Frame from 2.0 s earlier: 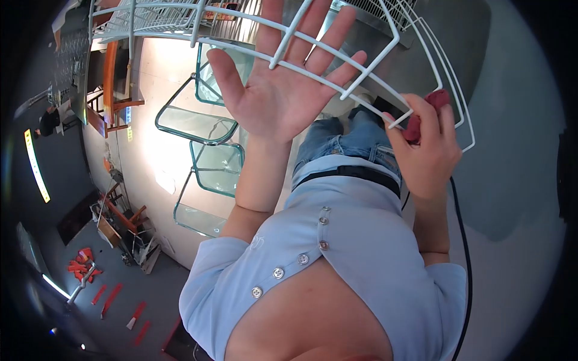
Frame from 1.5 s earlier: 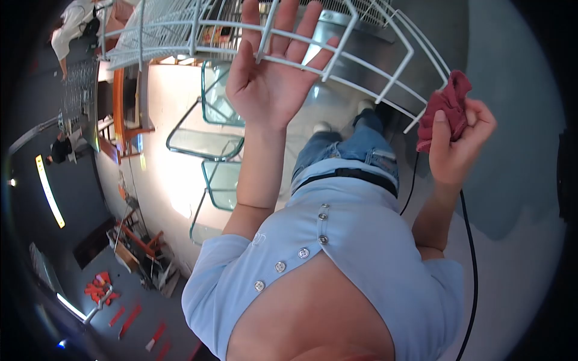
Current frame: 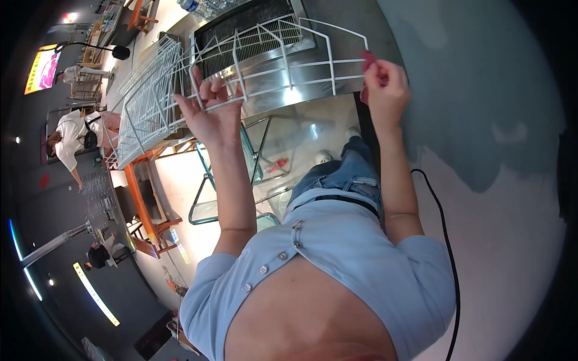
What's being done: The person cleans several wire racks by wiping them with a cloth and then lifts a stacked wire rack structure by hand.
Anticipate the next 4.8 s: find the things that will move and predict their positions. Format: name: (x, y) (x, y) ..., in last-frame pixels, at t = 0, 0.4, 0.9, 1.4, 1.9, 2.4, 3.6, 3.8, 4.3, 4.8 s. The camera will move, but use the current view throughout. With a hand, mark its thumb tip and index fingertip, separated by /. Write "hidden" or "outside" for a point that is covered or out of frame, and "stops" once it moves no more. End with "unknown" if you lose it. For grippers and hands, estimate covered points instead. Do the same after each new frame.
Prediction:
white wire rack: (248, 63) (244, 60) (243, 59) (222, 74) (225, 75) (228, 76) (234, 76) (236, 74) (227, 75) (300, 63)
red cleaning cloth: (370, 74) (365, 81) (329, 62) (307, 82) (317, 82) (316, 104) (303, 120) (279, 60) (294, 108) (349, 77)
left hand: (174, 98)/(196, 69) (175, 104)/(197, 75) (184, 104)/(205, 75) (198, 107)/(218, 76) (208, 104)/(231, 74) (213, 102)/(234, 71) (222, 102)/(241, 67) (220, 96)/(241, 62) (209, 95)/(231, 52) (276, 73)/(300, 42)
right hand: (375, 65)/(381, 62) (361, 64)/(368, 63) (324, 67)/(336, 68) (288, 47)/(301, 49) (296, 36)/(308, 40) (305, 65)/(316, 70) (288, 81)/(297, 83) (274, 60)/(286, 62) (277, 57)/(291, 62) (344, 42)/(354, 47)

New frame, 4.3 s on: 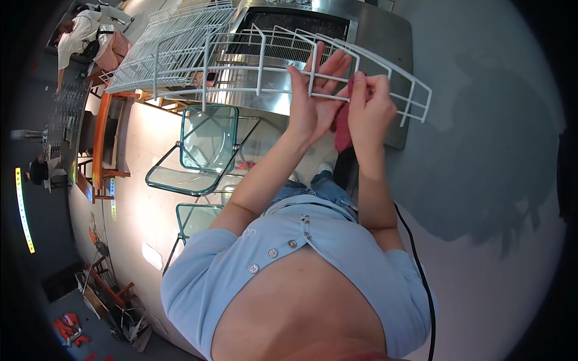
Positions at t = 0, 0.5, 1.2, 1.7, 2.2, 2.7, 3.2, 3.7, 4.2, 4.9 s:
white wire rack: (307, 60) (365, 89) (366, 95) (365, 100) (364, 107) (368, 109) (364, 108) (369, 109) (375, 108) (357, 90)
red cleaning cloth: (343, 122) (398, 123) (371, 96) (373, 135) (389, 144) (378, 145) (336, 144) (346, 172) (379, 157) (366, 138)
left hand: (284, 64)/(320, 43) (342, 85)/(368, 72) (356, 110)/(383, 107) (299, 106)/(326, 90) (327, 123)/(337, 105) unknown
right hand: (358, 74)/(363, 84) (410, 96)/(413, 103) (367, 91)/(373, 93) (376, 85)/(380, 87) (369, 115)/(367, 104) (375, 113)/(378, 111) (325, 95)/(330, 91) (342, 129)/(347, 128) (390, 125)/(395, 126) (382, 114)/(388, 114)

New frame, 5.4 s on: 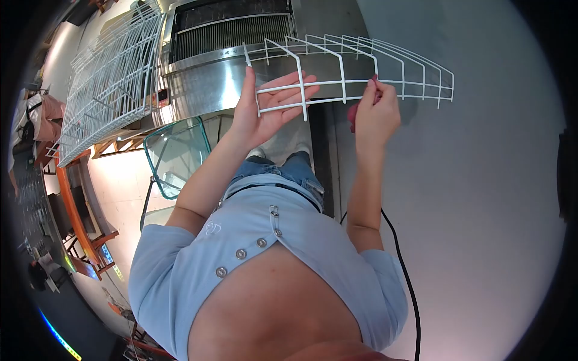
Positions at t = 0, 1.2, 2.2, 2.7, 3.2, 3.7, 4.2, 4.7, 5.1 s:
white wire rack: (359, 68) (338, 59) (325, 59) (348, 57) (368, 71) (350, 84) (296, 74) (369, 72) (374, 110)
red cleaning cloth: (355, 110) (318, 128) (298, 141) (293, 90) (263, 141) (383, 139) (303, 97) (352, 109) (357, 146)
left hand: (244, 64)/(304, 74) (249, 75)/(293, 74) (232, 79)/(279, 67) (238, 66)/(281, 51) (241, 65)/(292, 60) (269, 174)/(287, 112) (310, 198)/(325, 158) (255, 129)/(235, 111) (211, 56)/(220, 44)
right hand: (371, 83)/(376, 86) (330, 86)/(328, 87) (292, 96)/(295, 95) (259, 85)/(263, 80) (268, 103)/(275, 101) (396, 106)/(396, 110) (269, 68)/(288, 67) (367, 70)/(359, 78) (378, 122)/(369, 129)

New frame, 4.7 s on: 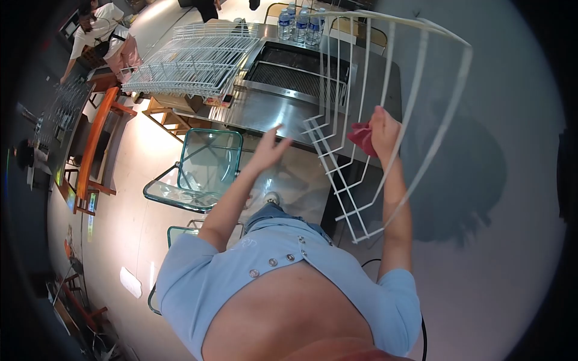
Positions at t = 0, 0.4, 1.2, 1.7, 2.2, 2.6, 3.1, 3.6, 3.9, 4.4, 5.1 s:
white wire rack: (379, 113) (376, 136) (335, 138) (320, 139) (317, 135) (310, 123) (316, 106) (317, 106) (310, 106) (304, 110) (317, 106)
red cleaning cloth: (362, 137) (358, 161) (351, 146) (331, 156) (325, 160) (322, 155) (356, 159) (309, 120) (309, 113) (311, 120) (285, 137)
left hand: (289, 141)/(280, 125) (286, 72)/(292, 72) (302, 75)/(322, 46) (308, 79)/(322, 58) (310, 82)/(327, 60) (261, 96)/(293, 95) (289, 164)/(305, 130) (294, 163)/(302, 125) (302, 169)/(307, 140) (296, 165)/(305, 143) (291, 178)/(309, 155)
right hand: (377, 109)/(372, 118) (376, 141)/(371, 154) (350, 148)/(356, 150) (330, 146)/(337, 150) (320, 142)/(326, 145) (318, 137)/(324, 141) (351, 131)/(357, 134) (312, 126)/(308, 118) (309, 113)/(308, 104) (312, 116)/(311, 110) (271, 104)/(277, 103)

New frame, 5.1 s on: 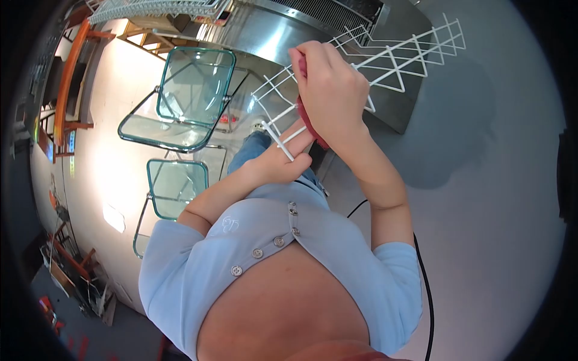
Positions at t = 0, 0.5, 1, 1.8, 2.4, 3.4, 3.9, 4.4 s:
white wire rack: (361, 77) (377, 102) (379, 124) (338, 86) (301, 129) (318, 158) (301, 145) (295, 147)
red cleaning cloth: (307, 113) (392, 148) (390, 178) (389, 164) (374, 125) (420, 88) (349, 72) (341, 85)
left hand: (301, 158)/(328, 132) (349, 192)/(368, 163) (321, 121)/(329, 102) (243, 74)/(261, 45) (267, 214)/(238, 174) (296, 210)/(270, 190) (271, 218)/(260, 200) (271, 216)/(254, 203)
right hand: (295, 57)/(304, 59) (390, 120)/(401, 126) (392, 163)/(399, 163) (396, 153)/(398, 151) (367, 113)/(363, 111) (413, 71)/(409, 69) (340, 56)/(337, 56) (328, 83)/(325, 81)

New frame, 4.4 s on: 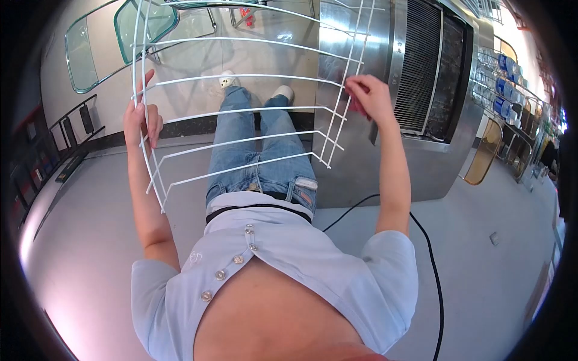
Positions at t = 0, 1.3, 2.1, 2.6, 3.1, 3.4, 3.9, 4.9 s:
white wire rack: (246, 75) (246, 105) (253, 96) (255, 90) (257, 90) (254, 88) (256, 98) (259, 96)
red cleaning cloth: (357, 101) (347, 155) (351, 114) (353, 108) (351, 112) (360, 140) (343, 155) (344, 135)
right hand: (351, 84)/(352, 81) (331, 139)/(330, 135) (348, 97)/(345, 91) (348, 94)/(357, 91) (347, 98)/(355, 95) (361, 123)/(360, 122) (338, 135)/(343, 134) (345, 116)/(348, 118)

